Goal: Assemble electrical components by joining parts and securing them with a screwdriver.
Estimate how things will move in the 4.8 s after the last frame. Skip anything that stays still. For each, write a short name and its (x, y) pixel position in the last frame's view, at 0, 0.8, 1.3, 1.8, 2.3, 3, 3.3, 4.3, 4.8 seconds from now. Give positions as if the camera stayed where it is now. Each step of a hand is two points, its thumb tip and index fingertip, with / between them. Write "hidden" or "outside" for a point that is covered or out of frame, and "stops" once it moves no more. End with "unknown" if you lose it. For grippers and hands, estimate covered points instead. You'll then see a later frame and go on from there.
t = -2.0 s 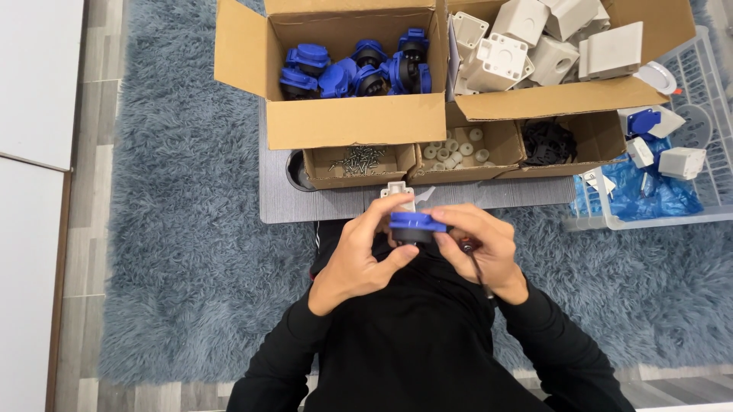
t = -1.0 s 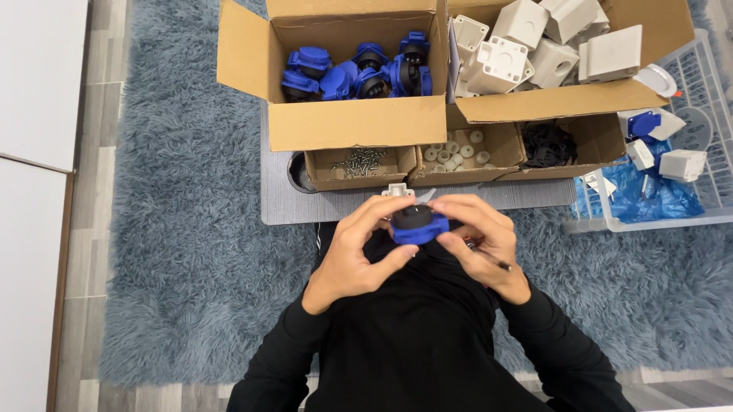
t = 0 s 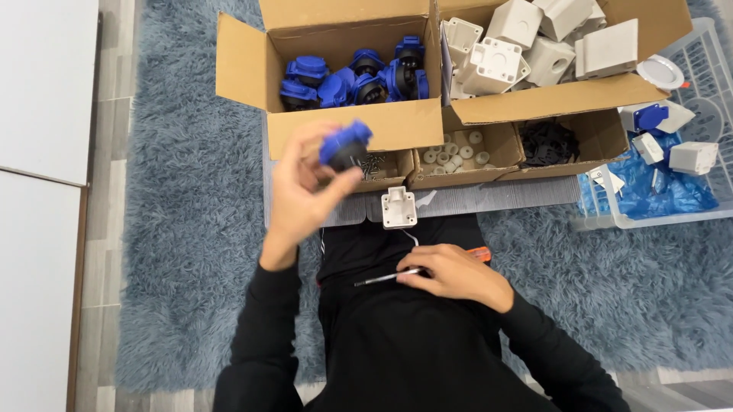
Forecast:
orange-handled screwdriver: (429, 268) (419, 250) (411, 243) stops
white plastic housing: (399, 208) (399, 208) (394, 209) (408, 224) (406, 224) (398, 223) (385, 222) (381, 226) (384, 234)
small gray blade: (426, 199) (426, 199) (426, 199) (426, 199) (426, 199) (426, 199) (426, 199) (423, 211) (409, 228)
left hand: (363, 174)/(337, 130) (383, 188)/(371, 164) (415, 227)/(385, 196) (412, 249)/(389, 208) (397, 241)/(389, 198) (378, 233)/(379, 194) (367, 233)/(373, 194) (370, 238)/(377, 193) (376, 244)/(381, 207)
right hand: (399, 277)/(400, 271) (397, 263)/(396, 262) (416, 242)/(416, 241) (413, 255)/(431, 202) (406, 252)/(428, 206) (414, 248)/(432, 204) (426, 220)/(426, 198) (439, 212)/(435, 211) (420, 231)/(415, 225)

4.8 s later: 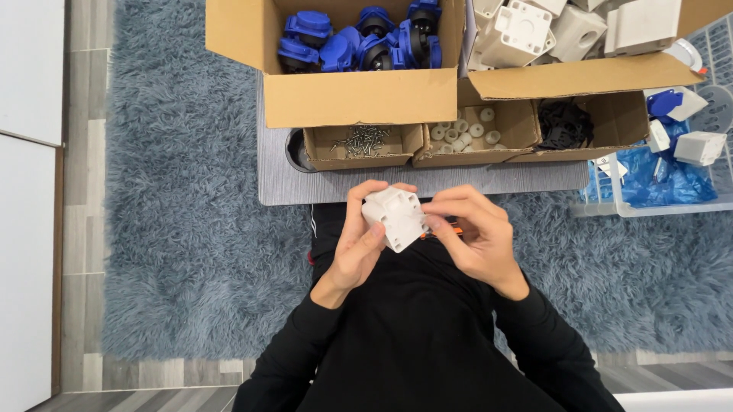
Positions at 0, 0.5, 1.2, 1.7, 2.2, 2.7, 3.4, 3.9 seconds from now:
left hand: (380, 226)/(386, 185) (388, 230)/(388, 195) (395, 234)/(392, 202) (397, 236)/(394, 204) (388, 228)/(388, 196) (392, 229)/(391, 197) (379, 220)/(384, 192) (383, 219)/(387, 191)
right hand: (428, 214)/(423, 208) (427, 209)/(422, 204) (426, 207)/(421, 200) (426, 207)/(423, 201) (428, 209)/(424, 202) (427, 207)/(423, 202) (408, 234)/(406, 231) (406, 234)/(399, 240)

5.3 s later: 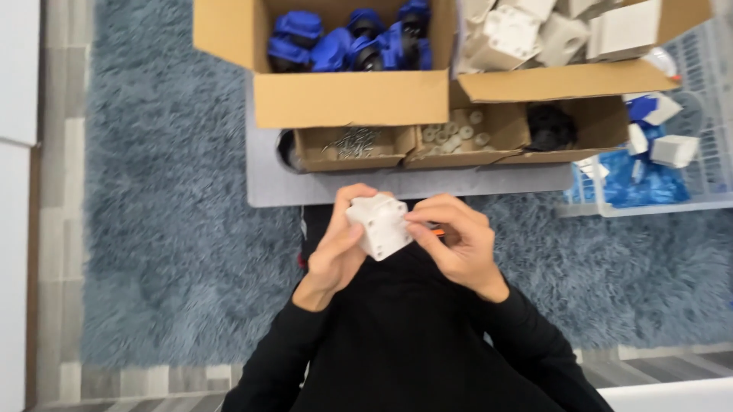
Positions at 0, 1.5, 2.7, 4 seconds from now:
left hand: (357, 228)/(371, 192) (375, 231)/(373, 201) (379, 234)/(375, 200) (366, 237)/(371, 196)
right hand: (409, 223)/(410, 215) (394, 226)/(388, 229) (397, 228)/(392, 233) (421, 232)/(418, 233)

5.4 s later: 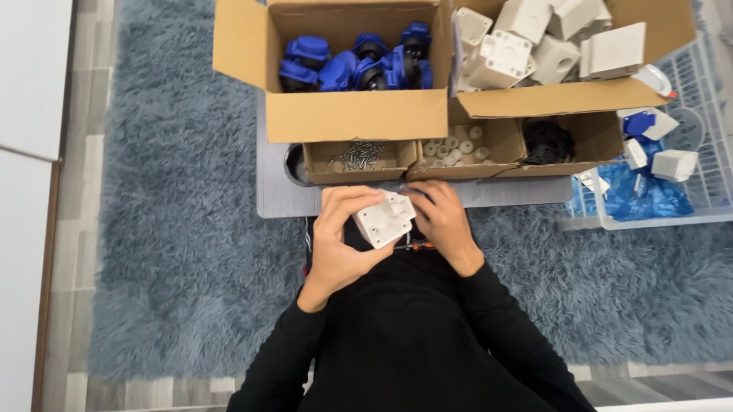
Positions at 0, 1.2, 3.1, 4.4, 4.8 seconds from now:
white plastic housing: (384, 219) (390, 211) outside stops
small gray blade: (403, 188) hidden (377, 165) stops
assembled white socket with blue lid: (637, 122) (637, 122) (637, 122) (567, 107) (540, 294)
left hand: (402, 237)/(383, 197) (383, 230)/(371, 179) (363, 345)/(363, 354) (372, 307)/(372, 295) (434, 311)/(436, 286)
right hand: (412, 198)/(406, 197) (401, 256)/(401, 223) (643, 35)/(650, 33) (552, 122)/(576, 108) (532, 314)/(549, 262)

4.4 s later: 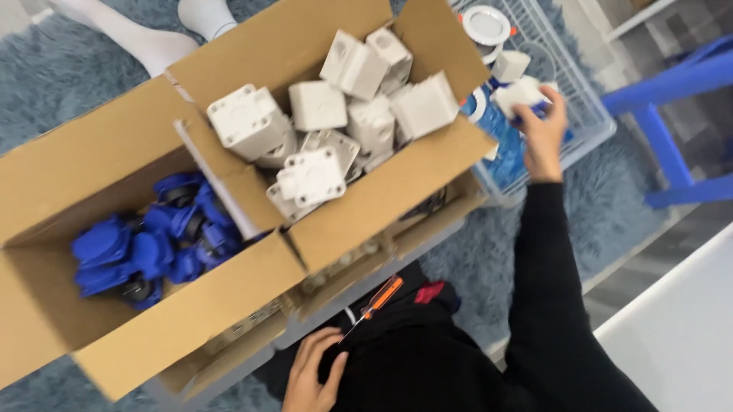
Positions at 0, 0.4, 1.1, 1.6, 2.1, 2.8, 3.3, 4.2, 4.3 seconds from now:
assembled white socket with blue lid: (522, 98) (507, 351) (379, 344) (383, 361) stops
left hand: (344, 355)/(344, 340) (393, 378)/(392, 348) (379, 341)/(368, 333) (368, 351)/(374, 340) (376, 359)/(392, 357) (372, 357)/(386, 358) (380, 356)/(389, 353) (388, 353)/(385, 342) (380, 357)/(390, 348)
right hand: (516, 109)/(539, 89) (503, 361)/(513, 301) (375, 355)/(372, 322) (380, 354)/(377, 321) stops

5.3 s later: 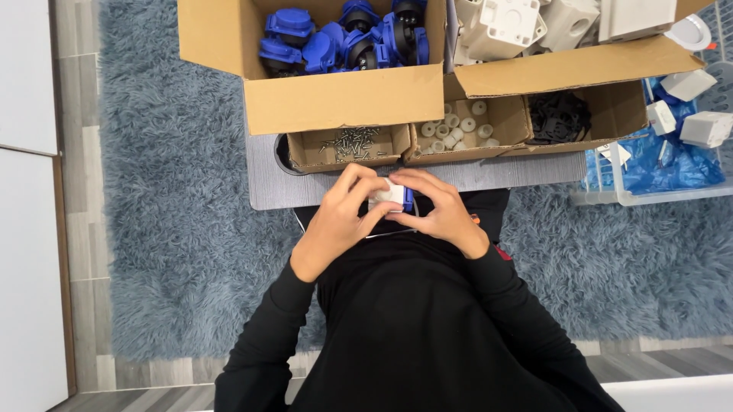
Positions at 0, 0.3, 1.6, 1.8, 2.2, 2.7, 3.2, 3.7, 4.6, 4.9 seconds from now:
orange-handled screwdriver: (408, 231) (408, 231) (408, 231) (408, 231) (408, 231) (408, 231) (408, 231) (408, 231) (429, 224) (461, 227)
assembled white socket with blue lid: (392, 197) (392, 198) (388, 198) (390, 198) (389, 199) (390, 199) (393, 201) (407, 207) (387, 194) (388, 196)
white round cable gland cap: (377, 192) (382, 187) (367, 181) (382, 173) (376, 185) (380, 173) (411, 154) hidden hidden hidden
left hand: (394, 201)/(388, 189) (381, 186)/(397, 174) (355, 166)/(387, 174) (383, 178)/(378, 173) (372, 175)/(393, 173) (378, 173)/(396, 161) (418, 155)/(424, 134) (441, 169)/(439, 155) (405, 209)/(400, 192) (408, 210)/(398, 185)
right hand: (388, 214)/(391, 178) (389, 213)/(392, 178) (388, 216)/(390, 180) (387, 217)/(391, 181) (388, 215)/(390, 180) (386, 217)/(391, 182) (388, 217)/(394, 182) (391, 215)/(397, 184) (446, 231)/(443, 215) (481, 234)/(479, 221)

